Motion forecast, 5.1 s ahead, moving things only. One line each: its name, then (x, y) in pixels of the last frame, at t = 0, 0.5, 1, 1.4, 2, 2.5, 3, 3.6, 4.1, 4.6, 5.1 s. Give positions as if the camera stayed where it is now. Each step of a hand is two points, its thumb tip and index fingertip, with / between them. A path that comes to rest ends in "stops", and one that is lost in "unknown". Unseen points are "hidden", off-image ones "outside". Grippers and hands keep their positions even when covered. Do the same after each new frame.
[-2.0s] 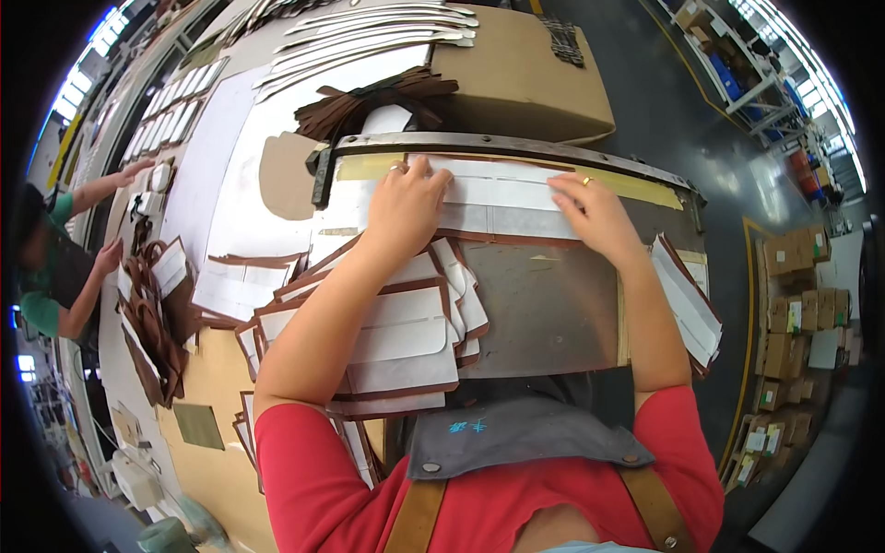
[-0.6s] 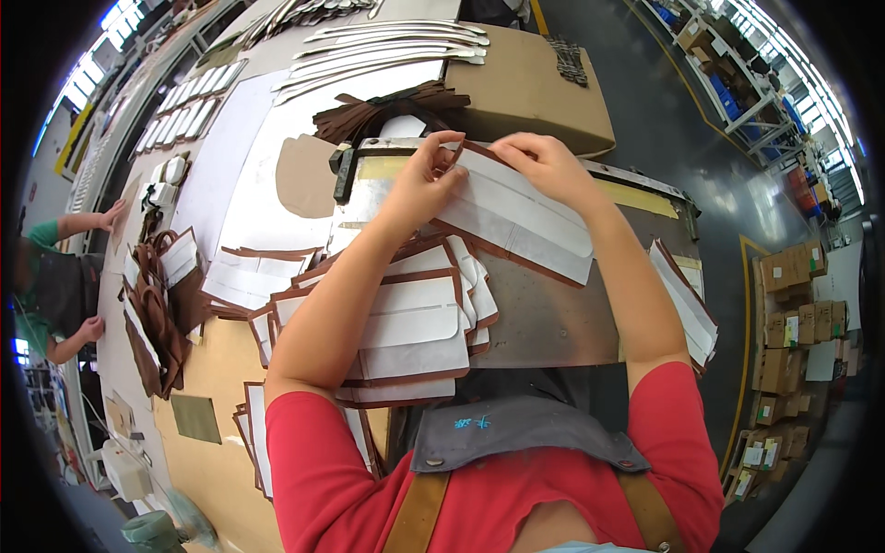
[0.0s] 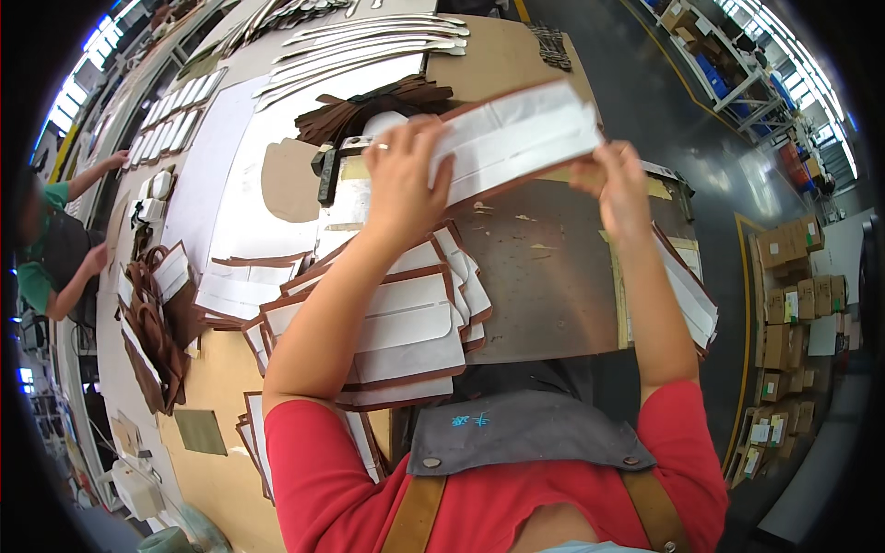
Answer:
white panel with brown edging: (505, 141) (488, 188) (493, 186) (494, 193) (497, 190) (497, 191) (671, 270) (677, 283) stops
white panel with brown edging: (387, 326) (387, 326) (387, 326) (387, 326) (387, 326) (387, 326) (387, 326) (387, 326) (396, 337) (490, 190) (489, 190)
left hand: (445, 160)/(447, 129) (456, 207)/(454, 173) (453, 201)/(451, 167) (458, 204)/(452, 174) (450, 184)/(434, 154) (444, 180)/(423, 156) (436, 160)/(421, 138) (435, 140)/(425, 120) (399, 109)/(394, 90) (442, 202)/(441, 173) (447, 198)/(444, 168)
right hand: (601, 136)/(596, 150) (534, 194)/(529, 175) (536, 197)/(533, 174) (541, 199)/(535, 176) (454, 172)/(449, 161) (565, 176)/(577, 183) (739, 296)/(736, 298) (444, 269)/(441, 249) (458, 275)/(457, 271) (559, 154)/(564, 148) (544, 188)/(541, 166)

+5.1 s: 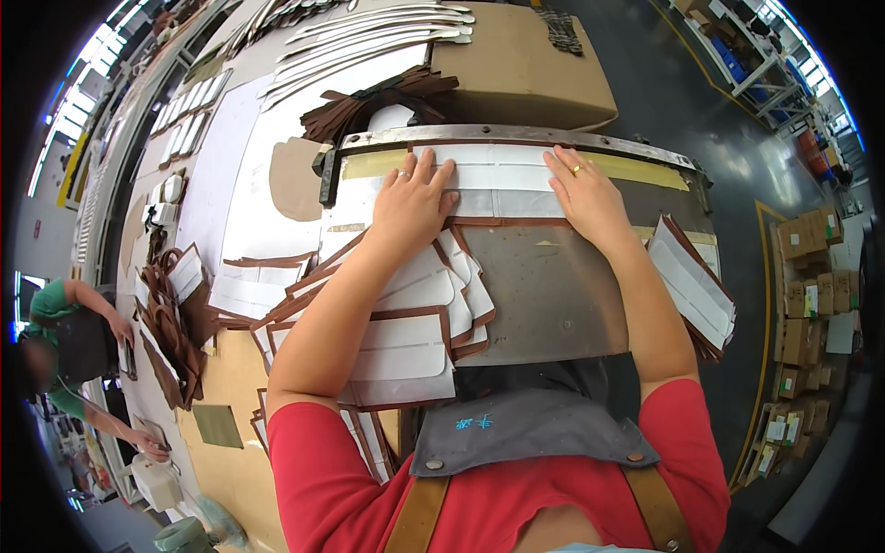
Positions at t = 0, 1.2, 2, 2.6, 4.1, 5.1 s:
left hand: (452, 193)/(448, 162) (446, 190)/(440, 168) (436, 173)/(444, 148) (440, 174)/(453, 152) (426, 143)/(422, 123) (456, 197)/(461, 168)
right hand: (553, 180)/(550, 156) (547, 174)/(541, 157) (559, 174)/(553, 157) (535, 159)/(531, 147) (580, 177)/(582, 179) (557, 181)/(551, 167)

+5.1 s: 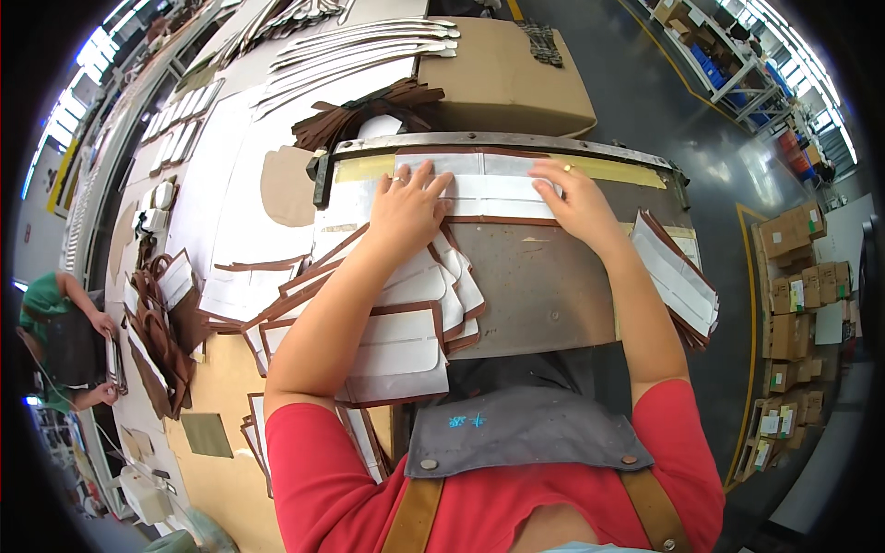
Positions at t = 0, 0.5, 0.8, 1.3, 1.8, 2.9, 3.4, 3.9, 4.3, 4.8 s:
white panel with brown edging: (481, 188) (484, 183) (483, 190) (479, 193) (482, 193) (673, 271) stops
white panel with brown edging: (373, 355) (373, 355) (373, 355) (373, 355) (373, 355) (373, 355) (374, 357) (475, 194) stops
left hand: (443, 201)/(448, 173) (445, 198)/(446, 169) (447, 204)/(446, 175) (446, 209)/(439, 174) (434, 192)/(410, 168) (429, 156)/(409, 131) (415, 126)/(397, 106) (440, 184)/(432, 161) (433, 197)/(430, 169) (436, 194)/(432, 163)
right hand: (539, 182)/(533, 170) (530, 190)/(524, 168) (529, 191)/(525, 169) (446, 169)/(437, 156) (523, 170)/(519, 161) (648, 246)/(648, 244) (428, 311)/(430, 299) (537, 149)/(542, 152) (538, 174)/(538, 164) (538, 184)/(533, 162)

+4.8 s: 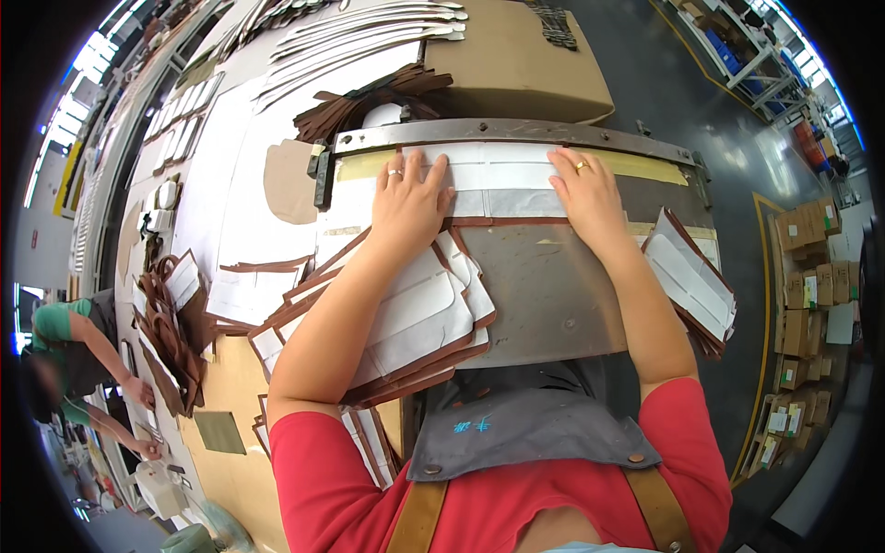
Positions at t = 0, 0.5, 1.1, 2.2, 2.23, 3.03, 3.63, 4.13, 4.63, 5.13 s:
white panel with brown edging: (487, 182) (484, 187) (486, 189) (504, 191) (502, 170) (496, 183) (502, 179) (504, 182) (496, 188) (502, 190)
left hand: (447, 189)/(442, 156) (447, 193)/(442, 165) (426, 175)/(410, 142) (442, 150)/(430, 129) (434, 145)/(418, 121) (446, 191)/(448, 159) (458, 195)/(448, 158) (462, 199)/(453, 167) (458, 187)/(433, 150) (444, 170)/(420, 150)
right hand: (555, 179)/(551, 155) (560, 184)/(550, 168) (454, 160)/(438, 141) (470, 97)/(476, 93) (503, 74)/(504, 73) (543, 185)/(538, 163) (547, 184)/(543, 158) (542, 179)/(538, 158) (467, 163)/(452, 149) (582, 174)/(592, 178)

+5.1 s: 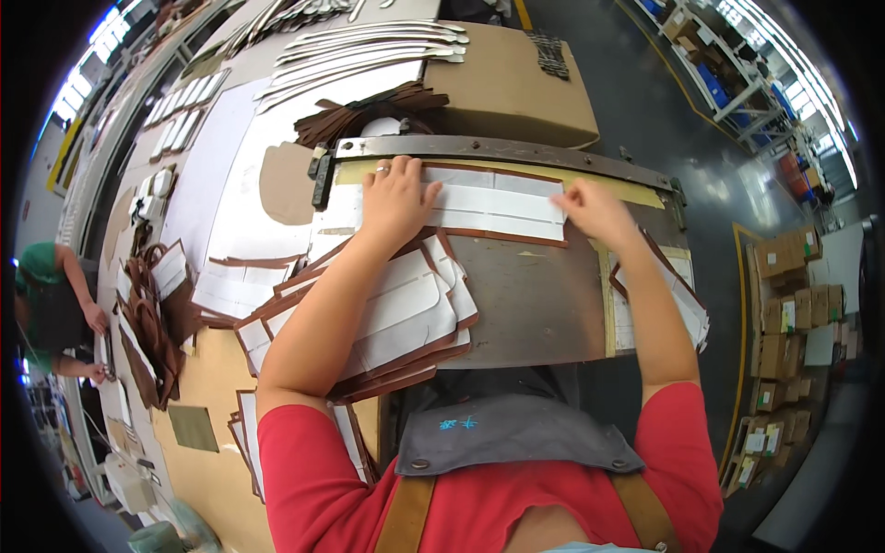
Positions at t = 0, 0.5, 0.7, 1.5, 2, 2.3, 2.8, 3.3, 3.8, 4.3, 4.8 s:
white panel with brown edging: (487, 203) (492, 201) (546, 206) (666, 287) stops
white panel with brown edging: (387, 310) (387, 310) (387, 310) (387, 310) (402, 238) (458, 183) (464, 170) (483, 199) (478, 199) (472, 196) (467, 204)
white panel with brown edging: hidden hidden hidden hidden hidden (434, 276) (444, 261) (460, 296) stops
left hand: (433, 184)/(412, 163) (411, 163)/(399, 152) (400, 162)/(390, 150) (415, 144)/(406, 127) (395, 126)/(386, 106) (427, 188)/(426, 167) (477, 298)/(481, 291) (441, 210)/(431, 180) (438, 208)/(425, 174) (432, 205)/(420, 170) (429, 212)/(419, 179)
right hand: (562, 193)/(571, 197) (552, 206)/(569, 211) (626, 221)/(628, 225) (447, 250)/(448, 230) (483, 190)/(475, 185) (540, 176)/(537, 173) (549, 150)/(545, 146) (553, 164)/(558, 159) (535, 200)/(535, 179) (526, 202)/(525, 176) (529, 208)/(523, 184)

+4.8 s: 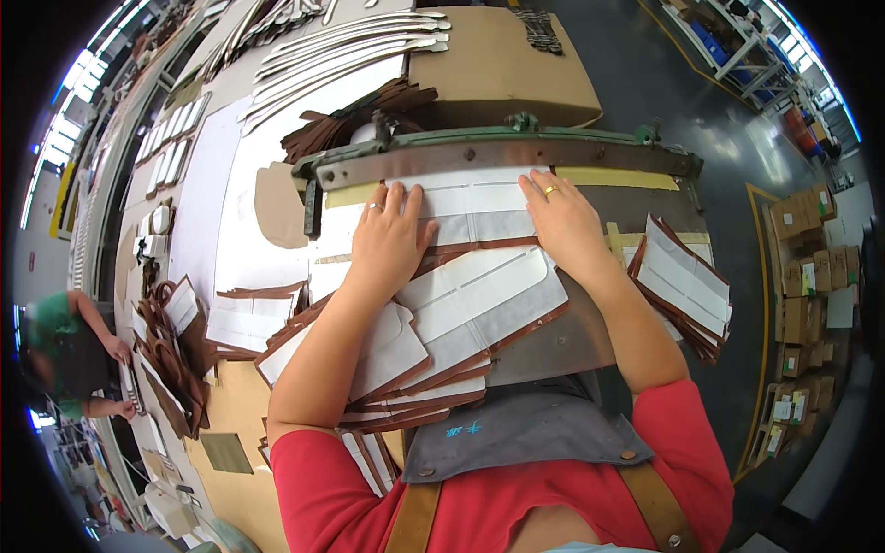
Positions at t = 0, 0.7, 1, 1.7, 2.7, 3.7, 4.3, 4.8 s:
left hand: (429, 221)/(414, 186) (404, 198)/(385, 163) (407, 204)/(395, 172) (408, 181)/(394, 153) (413, 181)/(398, 148) (429, 219)/(427, 190) stops
right hand: (535, 204)/(526, 178) (470, 182)/(457, 160) (428, 179)/(413, 168) (506, 181)/(505, 171) (431, 159)/(434, 154) (521, 199)/(513, 177) stops

